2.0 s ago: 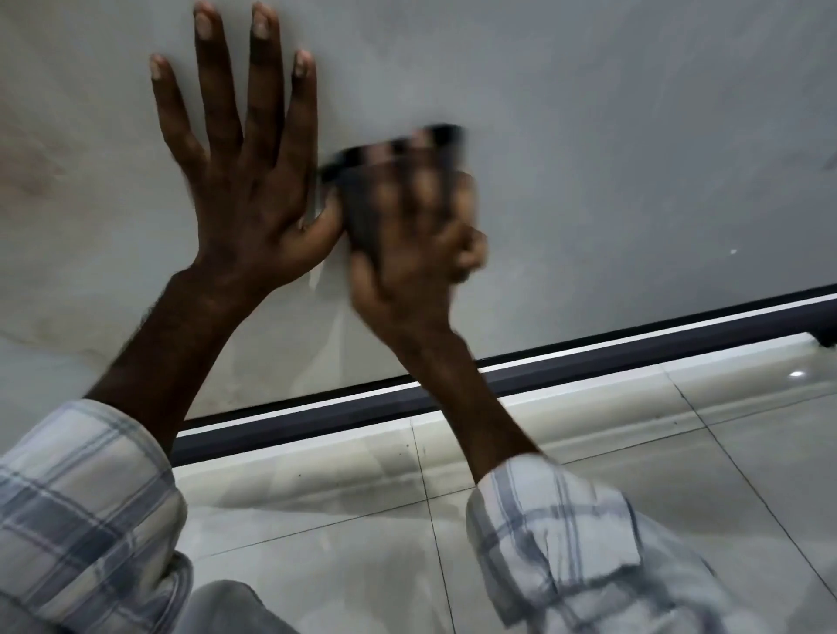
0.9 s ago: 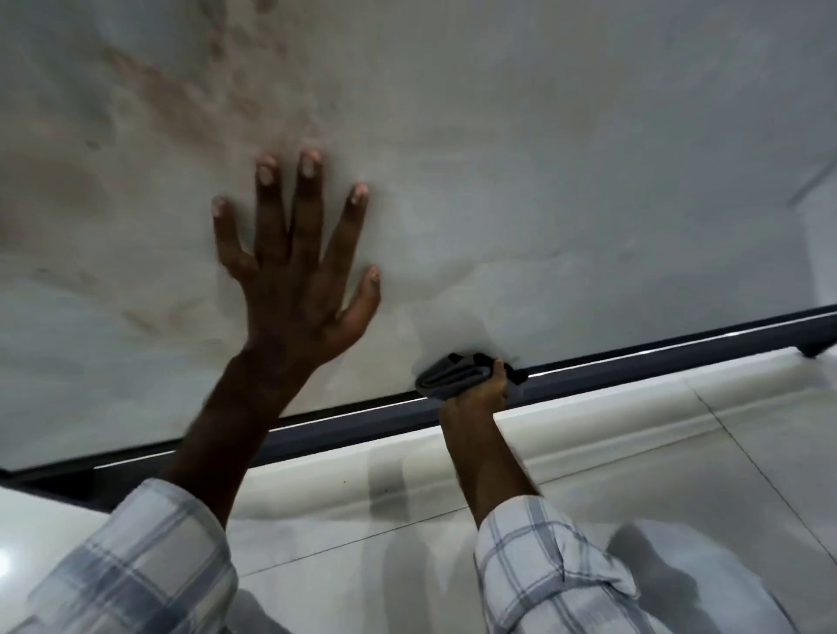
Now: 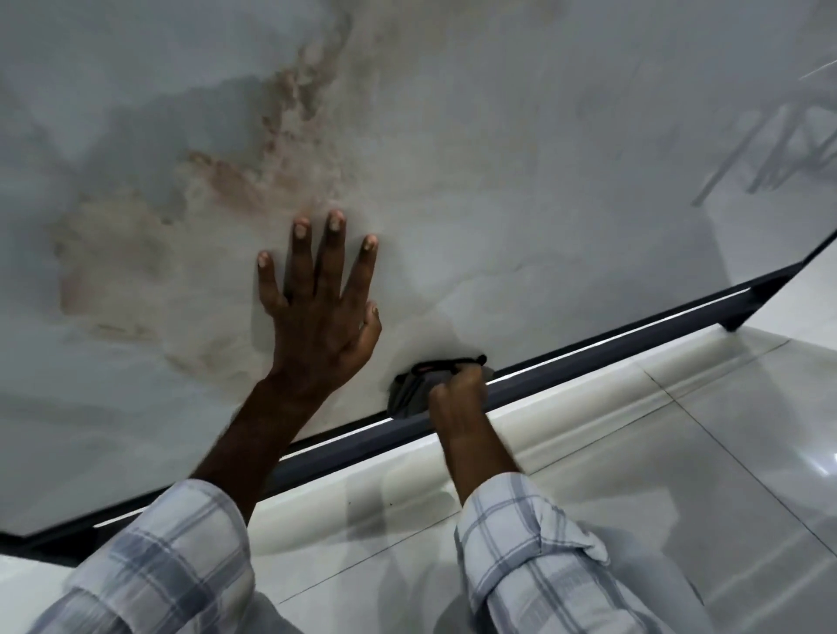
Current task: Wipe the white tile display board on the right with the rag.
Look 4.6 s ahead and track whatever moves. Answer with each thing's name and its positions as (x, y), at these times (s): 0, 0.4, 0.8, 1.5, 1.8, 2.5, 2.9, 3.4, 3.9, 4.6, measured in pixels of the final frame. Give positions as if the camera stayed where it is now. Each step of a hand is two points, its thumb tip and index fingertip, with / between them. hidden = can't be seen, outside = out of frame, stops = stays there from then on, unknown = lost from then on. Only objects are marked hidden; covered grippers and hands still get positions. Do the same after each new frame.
folded dark gray rag with black trim: (435, 387) (514, 216) (581, 162) (605, 31) (555, 13) outside outside hidden hidden hidden
left hand: (360, 297)/(359, 231) (389, 126)/outside (369, 111)/outside (368, 114)/outside (374, 124)/outside outside outside unknown
right hand: (440, 390)/(430, 402) (468, 229)/(535, 181) (560, 145)/(620, 132) (570, 15)/outside (523, 17)/outside outside unknown

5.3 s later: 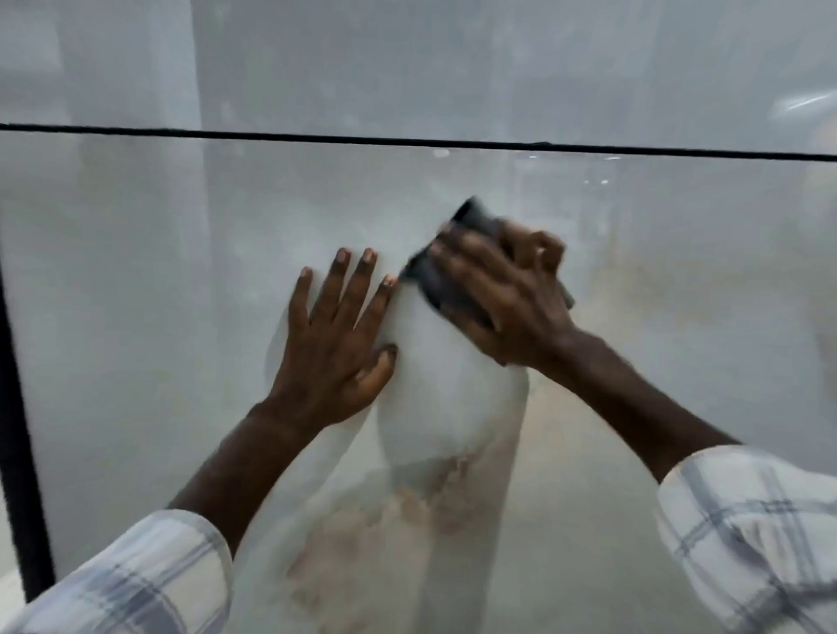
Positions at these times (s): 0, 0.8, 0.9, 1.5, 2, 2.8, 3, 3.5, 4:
folded dark gray rag with black trim: (479, 272) (482, 355) (507, 365) (516, 397) (488, 466) (609, 499) (477, 583) outside (458, 567)
left hand: (386, 341)/(379, 272) (387, 371)/(388, 306) (387, 374)/(387, 310) (383, 413)/(383, 352) (392, 485)/(390, 423) (391, 488)/(387, 424) (385, 523)/(388, 456) (381, 534)/(388, 465) (379, 547)/(388, 476)
right hand: (456, 289)/(449, 246) (461, 361)/(481, 312) (489, 365)/(502, 316) (481, 395)/(514, 350) (473, 488)/(482, 446) (579, 496)/(631, 482) (452, 588)/(495, 551) outside (433, 580)/(467, 535)

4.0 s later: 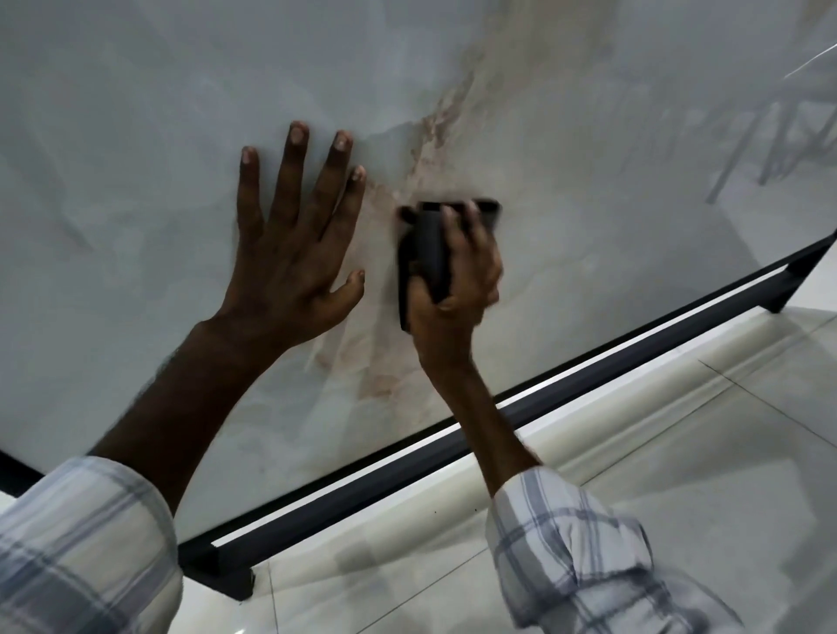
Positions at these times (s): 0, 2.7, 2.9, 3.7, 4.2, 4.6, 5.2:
folded dark gray rag with black trim: (445, 259) (415, 281) (345, 296) (412, 113) (410, 29) outside outside
left hand: (356, 261)/(346, 168) (254, 293)/(214, 223) (238, 222)/(172, 130) (189, 92)/outside (134, 31)/outside outside outside
right hand: (421, 280)/(449, 226) (384, 269)/(457, 256) (340, 329)/(328, 271) (367, 132)/(407, 52) (350, 60)/outside outside outside

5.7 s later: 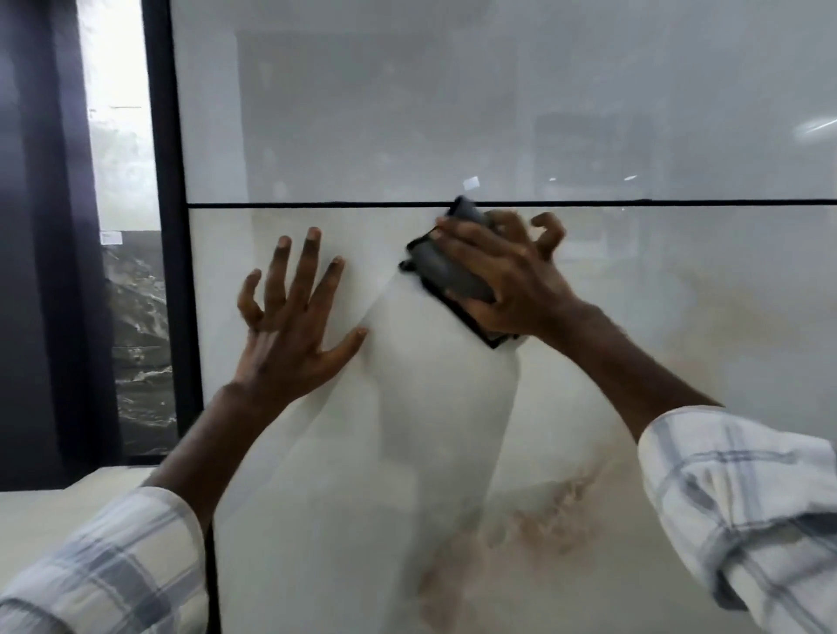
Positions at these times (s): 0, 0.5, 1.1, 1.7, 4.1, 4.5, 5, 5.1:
folded dark gray rag with black trim: (471, 272) (449, 244) (424, 304) (393, 496) hidden hidden hidden outside
left hand: (357, 322)/(328, 258) (344, 329)/(317, 264) (334, 408)/(307, 349) (351, 524)/(332, 462) outside/(307, 576) unknown
right hand: (458, 275)/(445, 227) (442, 240)/(448, 187) (398, 332)/(401, 279) (395, 511)/(378, 475) unknown

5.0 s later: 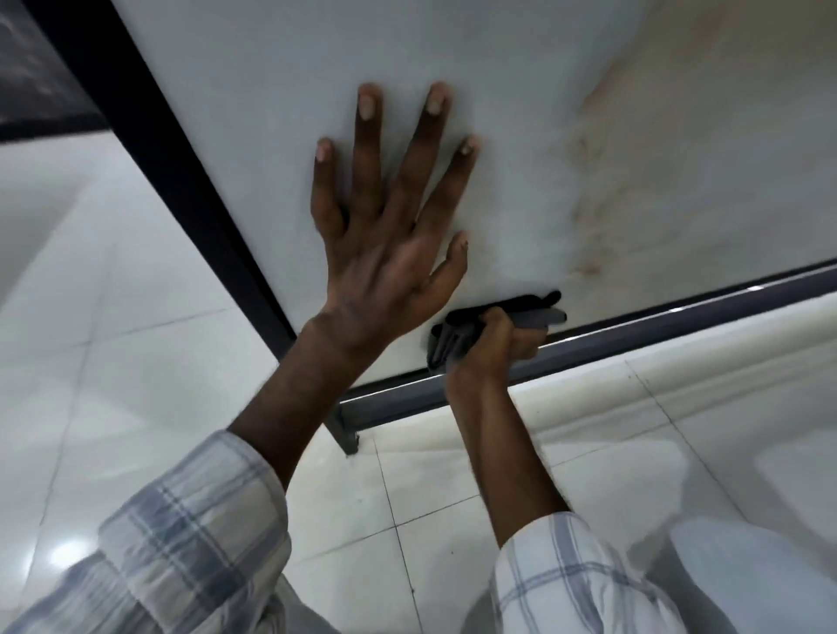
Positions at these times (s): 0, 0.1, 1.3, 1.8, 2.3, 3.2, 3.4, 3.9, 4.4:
folded dark gray rag with black trim: hidden (505, 293) (458, 281) (408, 261) (348, 237) (317, 175) (509, 136) outside outside

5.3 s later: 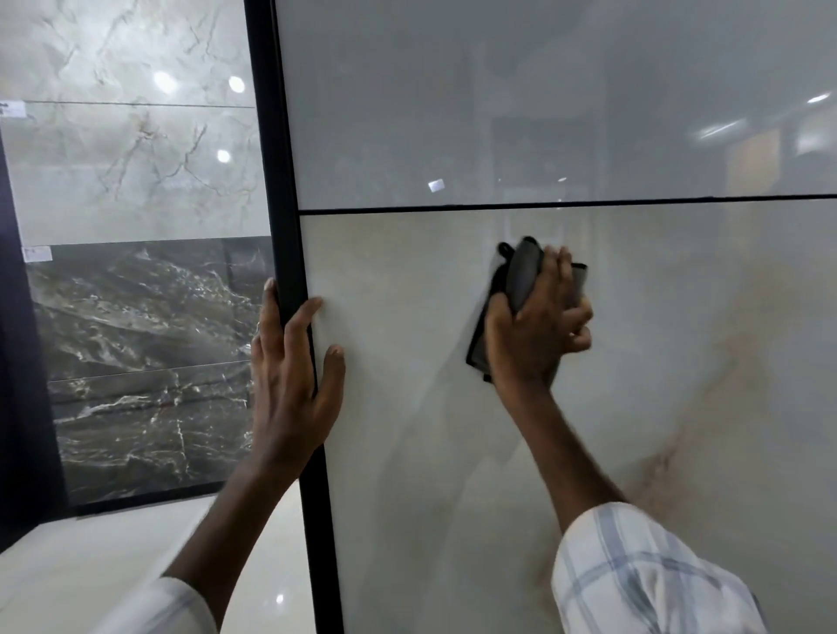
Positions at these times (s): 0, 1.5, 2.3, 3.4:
folded dark gray rag with black trim: (526, 307) (489, 238) (377, 261) (357, 360)
left hand: (331, 343)/(314, 300) (309, 339)/(293, 293) (299, 357)/(289, 314) (302, 391)/(281, 344)
right hand: (485, 299)/(534, 245) (458, 231)/(495, 180) (359, 288)/(350, 232) (348, 378)/(333, 330)

